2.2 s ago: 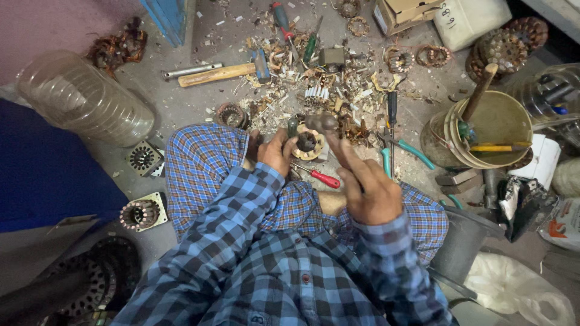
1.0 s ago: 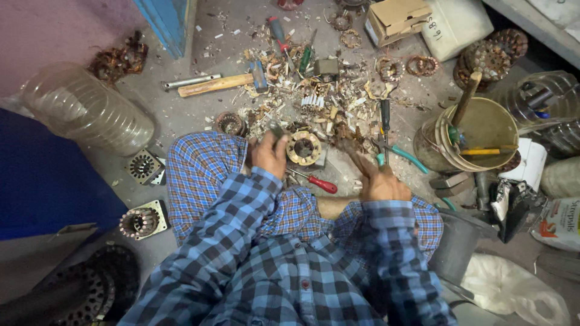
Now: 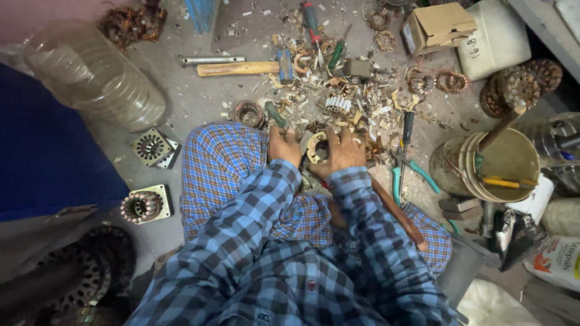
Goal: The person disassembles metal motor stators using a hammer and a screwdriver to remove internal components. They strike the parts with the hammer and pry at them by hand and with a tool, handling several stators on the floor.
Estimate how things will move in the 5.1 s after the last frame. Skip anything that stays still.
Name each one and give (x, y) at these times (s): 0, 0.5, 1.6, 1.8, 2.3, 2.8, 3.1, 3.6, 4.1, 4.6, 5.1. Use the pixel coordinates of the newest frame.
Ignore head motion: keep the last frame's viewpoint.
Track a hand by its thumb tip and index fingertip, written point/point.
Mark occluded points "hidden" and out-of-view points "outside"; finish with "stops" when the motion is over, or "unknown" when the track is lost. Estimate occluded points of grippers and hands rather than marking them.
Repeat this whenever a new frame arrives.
ball-peen hammer with brown wooden handle: (388, 201) (388, 201) (382, 161) (464, 155) (431, 161) (436, 175) (430, 173) (450, 164) (455, 179) (417, 175) (432, 178)
screwdriver with dark green handle: (278, 119) (305, 123) (324, 138) (325, 135) (318, 138) (347, 142) (351, 142) (354, 141) (351, 143) (355, 143) (342, 143)
motor stator with cream plastic ring: (322, 149) (327, 154) (332, 156) stops
left hand: (292, 131)/(284, 134) (313, 135)/(307, 133) (325, 145)/(321, 135) (323, 148)/(319, 141) (323, 143)/(316, 140) (349, 152)/(344, 141) (350, 153)/(346, 141) (350, 153)/(348, 143) (349, 153)/(344, 144) (353, 153)/(347, 141) (346, 154)/(339, 151)
right hand: (309, 169)/(330, 128) (323, 178)/(349, 138) (371, 176)/(378, 141) (424, 180)/(455, 163) (419, 185)/(440, 155) (422, 195)/(443, 170) (416, 195)/(435, 170) (432, 195)/(456, 170) (426, 193)/(449, 171) (406, 194)/(419, 167) (420, 202)/(438, 176)

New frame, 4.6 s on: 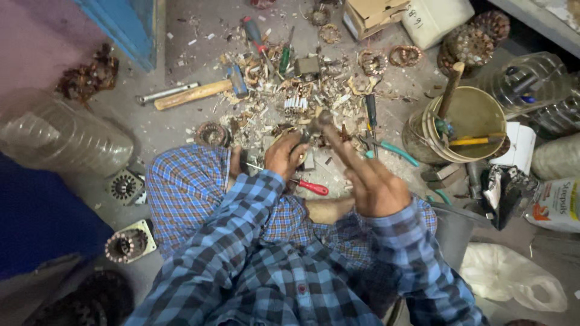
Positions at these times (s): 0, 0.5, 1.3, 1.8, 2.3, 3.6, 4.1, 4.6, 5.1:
ball-peen hammer with brown wooden handle: (343, 152) (358, 152) (362, 157) (355, 151) (342, 154) (346, 156) (341, 162) (343, 159) (339, 156)
screwdriver with dark green handle: (307, 134) (295, 137) (306, 145) (272, 130) (282, 130) (267, 123) (291, 144) (299, 136) (300, 140)
left hand: (306, 145)/(300, 134) (301, 147)/(296, 145) (305, 155)/(302, 147) (281, 134)/(279, 133) (290, 136)/(285, 132) (279, 129)/(275, 128) (295, 150)/(288, 147) (301, 145)/(297, 141) (303, 146)/(298, 140)
right hand: (349, 172)/(349, 143) (363, 177)/(369, 148) (361, 188)/(369, 162) (361, 178)/(368, 149) (347, 177)/(352, 149) (349, 176)/(355, 149) (346, 182)/(352, 158) (346, 183)/(355, 156) (343, 181)/(349, 156)

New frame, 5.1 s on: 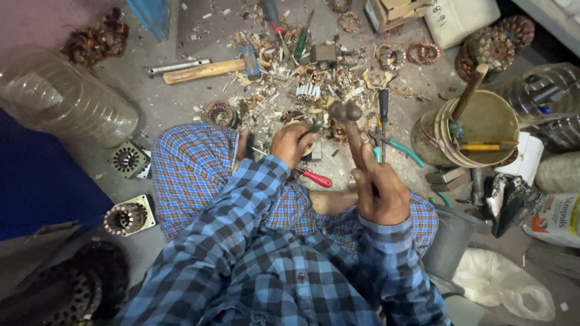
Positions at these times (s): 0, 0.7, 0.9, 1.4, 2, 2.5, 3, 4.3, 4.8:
ball-peen hammer with brown wooden handle: (357, 149) (336, 157) (325, 157) (338, 159) (348, 166) (357, 164) (385, 179) stops
screwdriver with dark green handle: (313, 129) (286, 130) (289, 134) (270, 116) (303, 148) (290, 124) (266, 112) (255, 114) (255, 114)
motor stator with cream plastic ring: (300, 138) (300, 138) (300, 138) (300, 138) (300, 138) (300, 138) (300, 138) (273, 139) (282, 139)
left hand: (316, 136)/(310, 129) (289, 139)/(283, 131) (290, 143)/(287, 136) (280, 126)/(276, 123) (303, 156)/(300, 148) (299, 133)/(297, 123) (257, 115)/(254, 112) (250, 117)/(276, 118) (271, 122)/(289, 114)
right hand: (357, 174)/(367, 150) (342, 184)/(350, 158) (329, 179)/(334, 153) (340, 178)/(347, 153) (348, 187)/(359, 165) (360, 187)/(368, 164) (379, 181)/(381, 171) (315, 160)/(319, 148) (292, 143)/(295, 139)

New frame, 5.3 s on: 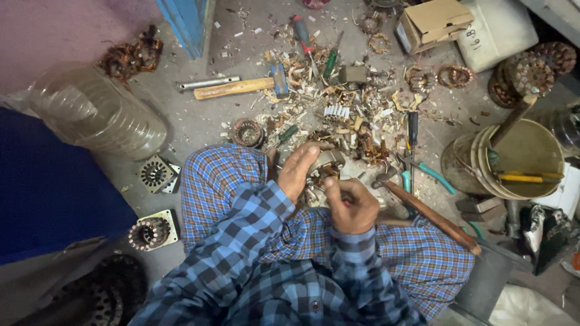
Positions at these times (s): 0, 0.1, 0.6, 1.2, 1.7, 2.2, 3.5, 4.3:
motor stator with cream plastic ring: (324, 167) (323, 165) (312, 155) (322, 163) (326, 164) (329, 170) (331, 168) (339, 173)
left hand: (315, 150)/(330, 151) (316, 148)/(330, 149) (288, 132)/(317, 139) (304, 143)/(321, 142) (319, 154)/(328, 150) (314, 143)/(332, 149) (332, 156)/(331, 151) (332, 153)/(340, 158)
right hand: (331, 181)/(333, 187) (333, 182)/(332, 191) (362, 193)/(361, 179) (339, 178)/(340, 177) (340, 174)/(343, 175) (336, 183)/(346, 170) (352, 187)/(355, 186) (356, 186)/(358, 180)

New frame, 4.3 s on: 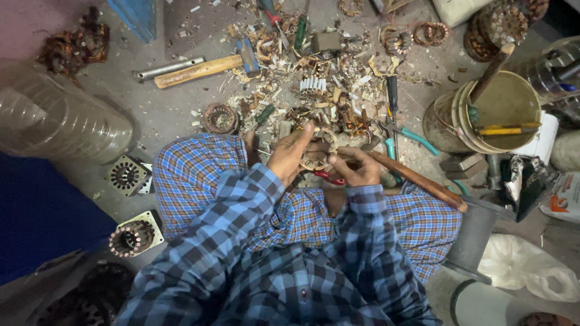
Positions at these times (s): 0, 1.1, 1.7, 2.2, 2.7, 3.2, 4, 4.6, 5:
motor stator with cream plastic ring: (316, 149) (321, 157) (323, 163) (320, 149) (320, 154) (319, 156) (317, 149) stops
left hand: (306, 129)/(316, 134) (323, 141)/(328, 144) (326, 141)/(325, 152) (307, 126)/(321, 133) (302, 125)/(321, 131) (308, 135)/(318, 134) (313, 135)/(318, 131) (307, 137)/(310, 135) (307, 135)/(310, 133)
right hand: (335, 160)/(337, 153) (336, 158)/(343, 150) (339, 167)/(342, 156) (332, 170)/(337, 160) (315, 175)/(313, 167) (308, 174)/(315, 164) (336, 169)/(344, 166) (316, 167)/(317, 159) (314, 167)/(317, 158)

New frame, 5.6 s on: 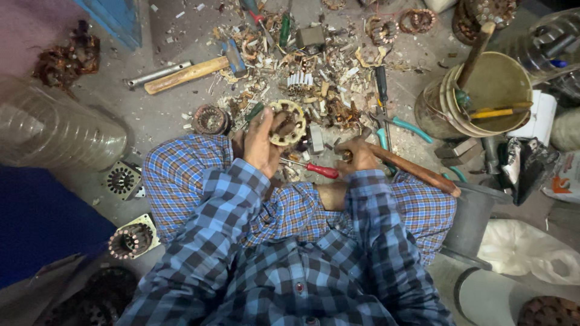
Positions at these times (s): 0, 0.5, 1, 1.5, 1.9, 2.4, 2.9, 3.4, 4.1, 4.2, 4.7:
motor stator with cream plastic ring: (285, 122) (288, 121) (278, 129) (276, 128) (275, 127) (273, 126) (273, 125) (272, 126) (272, 125) (271, 125) (258, 121)
left hand: (266, 109)/(272, 106) (274, 113)/(282, 106) (263, 112)/(270, 118) (260, 112)/(267, 119) (262, 110)/(266, 117) (258, 111)/(262, 117) (257, 109)/(260, 119) (257, 111)/(262, 118) (258, 109)/(261, 115) (258, 110)/(261, 115) (236, 106)/(247, 105)
right hand: (337, 164)/(338, 148) (350, 156)/(352, 146) (343, 146)/(340, 142) (345, 143)/(346, 142) (343, 144)/(346, 145) (331, 156)/(337, 153) (339, 152)/(342, 148) (337, 145)/(341, 138) (345, 136)/(346, 130) (343, 136)/(344, 129) (330, 148)/(329, 148)

